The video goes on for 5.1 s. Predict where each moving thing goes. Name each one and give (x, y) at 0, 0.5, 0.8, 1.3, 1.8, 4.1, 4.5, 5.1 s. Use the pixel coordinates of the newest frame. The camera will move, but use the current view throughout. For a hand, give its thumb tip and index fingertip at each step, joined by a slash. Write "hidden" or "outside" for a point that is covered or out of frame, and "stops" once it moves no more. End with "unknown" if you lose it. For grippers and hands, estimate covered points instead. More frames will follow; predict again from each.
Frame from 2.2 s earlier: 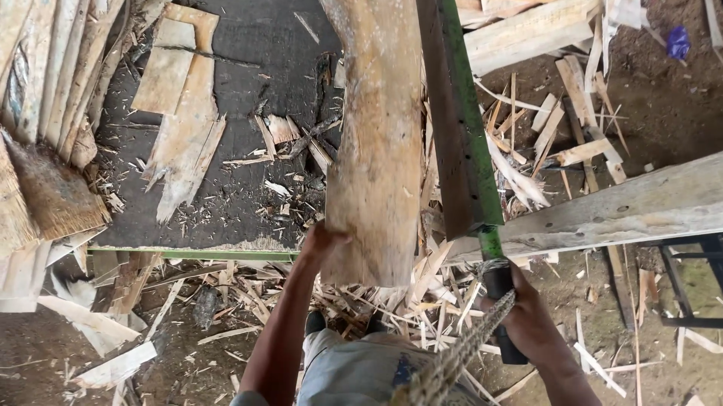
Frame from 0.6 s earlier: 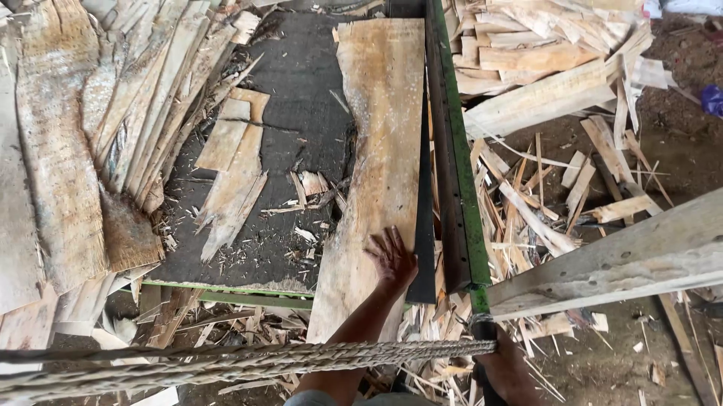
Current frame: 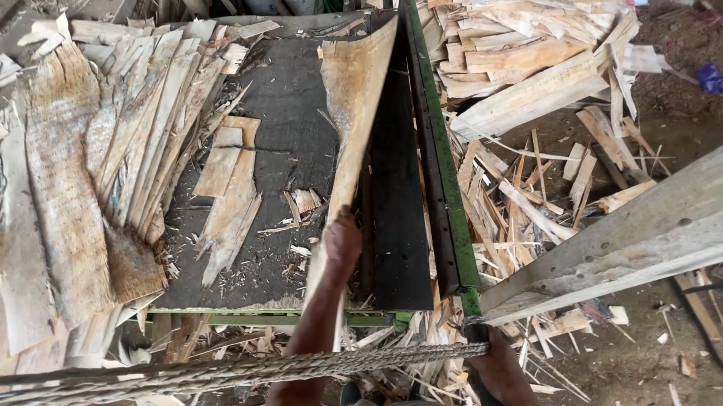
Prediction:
green cutter blade lever: (443, 169) (416, 183) (409, 203) (409, 203) (409, 203) (409, 203) (409, 203) (398, 227)
long golden veneer sheet: (350, 158) (298, 193) (283, 222) (228, 256) (86, 314) (372, 250) (383, 264) (393, 271)
left hand: (345, 217)/(341, 210) (249, 241)/(251, 233) (242, 253)/(239, 226) (120, 340)/(130, 314) outside (340, 355)/(330, 329) (343, 397)/(337, 367) (341, 386)/(362, 396)
right hand: (465, 350)/(468, 335) (462, 352)/(465, 344) (446, 362)/(430, 361) (304, 263)/(314, 217) (137, 272)/(135, 261) unknown

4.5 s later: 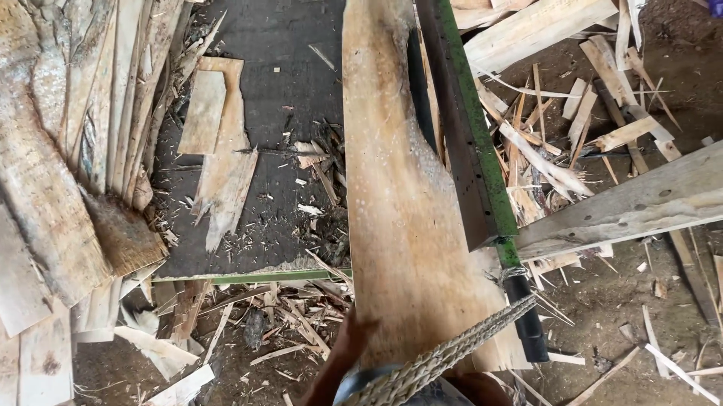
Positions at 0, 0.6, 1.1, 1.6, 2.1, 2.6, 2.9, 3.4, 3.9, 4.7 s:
green cutter blade lever: (469, 130) (473, 138) (475, 133) (471, 137) (476, 140) (473, 153) (483, 157) stops
long golden veneer sheet: (401, 192) (413, 198) (419, 182) (417, 176) (423, 156) (417, 160) (416, 163) (405, 161) (405, 173) (392, 166)
left hand: (377, 316)/(364, 292) (376, 306)/(393, 313) (409, 295)/(399, 276) (411, 291)/(399, 271) (414, 243)/(404, 224) (409, 244)/(402, 220) (405, 236)/(398, 218) (387, 222)/(366, 198) (446, 225)/(412, 199) (436, 224)/(413, 198)

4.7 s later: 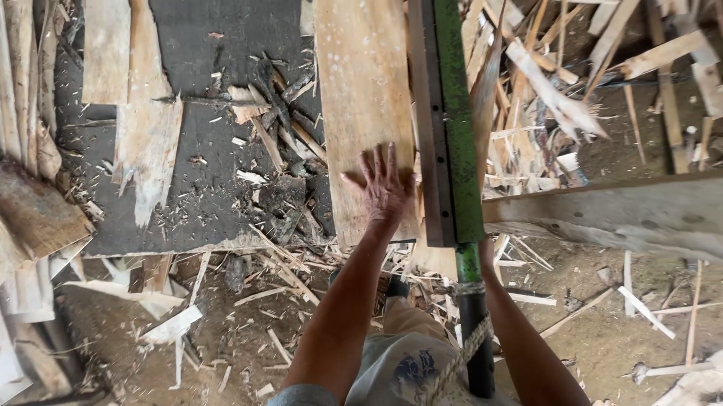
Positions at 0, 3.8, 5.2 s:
long golden veneer sheet: (364, 101) outside hidden
short tapered golden veneer piece: hidden (111, 132) (103, 47)
left hand: (417, 173)/(390, 142) outside (197, 120)/(212, 127)

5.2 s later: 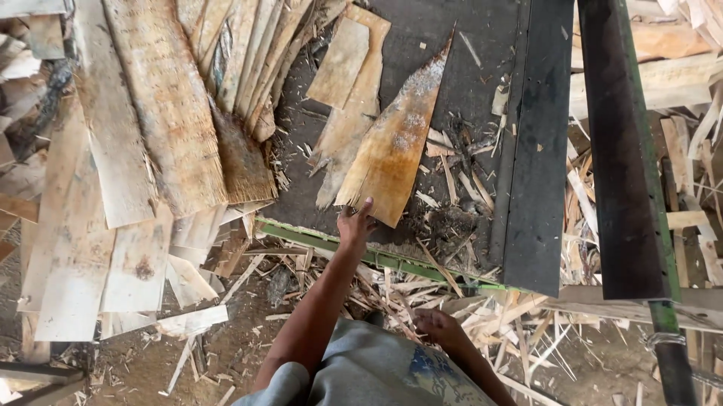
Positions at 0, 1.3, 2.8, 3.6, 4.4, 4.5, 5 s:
green cutter blade lever: (627, 147) (627, 147) (627, 147) (656, 226) (654, 234) (643, 233) (610, 218)
short tapered golden veneer piece: (393, 147) (488, 248) (615, 284) (601, 223) (600, 221) (597, 220) (598, 212)
left hand: (370, 199)/(361, 203) (423, 266)/(407, 249) (559, 349)/(546, 329) (522, 256)/(513, 231) (530, 248)/(523, 223) (528, 246)/(522, 221) (524, 245)/(522, 220)
right hand: (419, 320)/(417, 313) (498, 300)/(494, 295) (558, 387)/(560, 377) outside/(682, 355) (656, 395)/(675, 357) (645, 392)/(663, 359) (592, 378)/(608, 358)

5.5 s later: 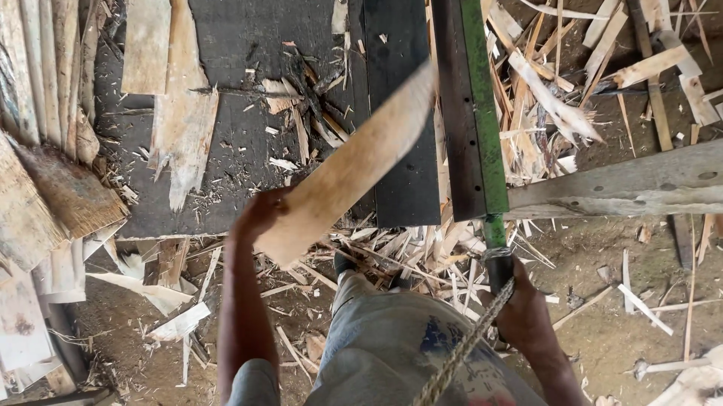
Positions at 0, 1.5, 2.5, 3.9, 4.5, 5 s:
green cutter blade lever: (469, 107) (471, 124) (488, 172) hidden hidden hidden
short tapered golden veneer piece: (350, 169) (342, 150) (237, 294) outside stops
wide wavy speckled veneer sheet: (25, 214) (25, 214) (25, 214) (25, 214) outside outside
left hand: (283, 208)/(293, 184) (304, 199)/(305, 181) (301, 314)/(290, 291) outside (12, 271)/outside outside
right hand: (483, 291)/(501, 261) (484, 291)/(498, 270) (364, 287)/(360, 271) outside (79, 254)/(86, 211) outside/(36, 212)

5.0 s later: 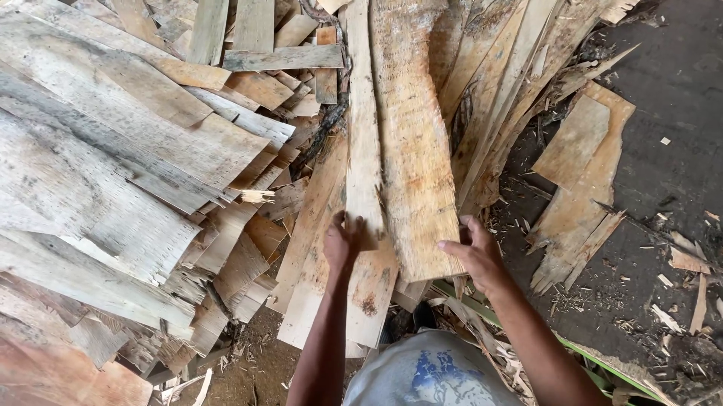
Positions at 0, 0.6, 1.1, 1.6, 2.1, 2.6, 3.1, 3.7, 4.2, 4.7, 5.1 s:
wide wavy speckled veneer sheet: (413, 135) (410, 151) (430, 151) (415, 153) (406, 161) (410, 159) (444, 159) (481, 173) (489, 180) stops
narrow pale veneer strip: (363, 124) (353, 118) (348, 114) (383, 122) (383, 122) (383, 122) (383, 122) (397, 101) (390, 100) (366, 125) (340, 160)
dark brown veneer sheet: hidden hidden hidden hidden hidden (487, 277) (494, 289) (549, 283) (565, 303) stops
left hand: (362, 218)/(344, 210) (361, 238)/(348, 210) (376, 233)/(342, 212) (391, 225)/(371, 219) (387, 229)/(395, 228) (403, 226)/(392, 213) (423, 224)/(414, 208) (387, 209)/(354, 191) (356, 194)/(352, 201) (343, 193)/(342, 209) (360, 223)/(365, 229)
right hand: (440, 244)/(462, 218) (443, 255)/(451, 240) (477, 258)/(485, 248) (455, 258)/(457, 226) (458, 233)/(448, 222) (469, 235)/(492, 217) (478, 230)/(483, 218) (525, 230)/(523, 215) (539, 254)/(553, 238) (465, 238)/(469, 224) (390, 231)/(409, 217)

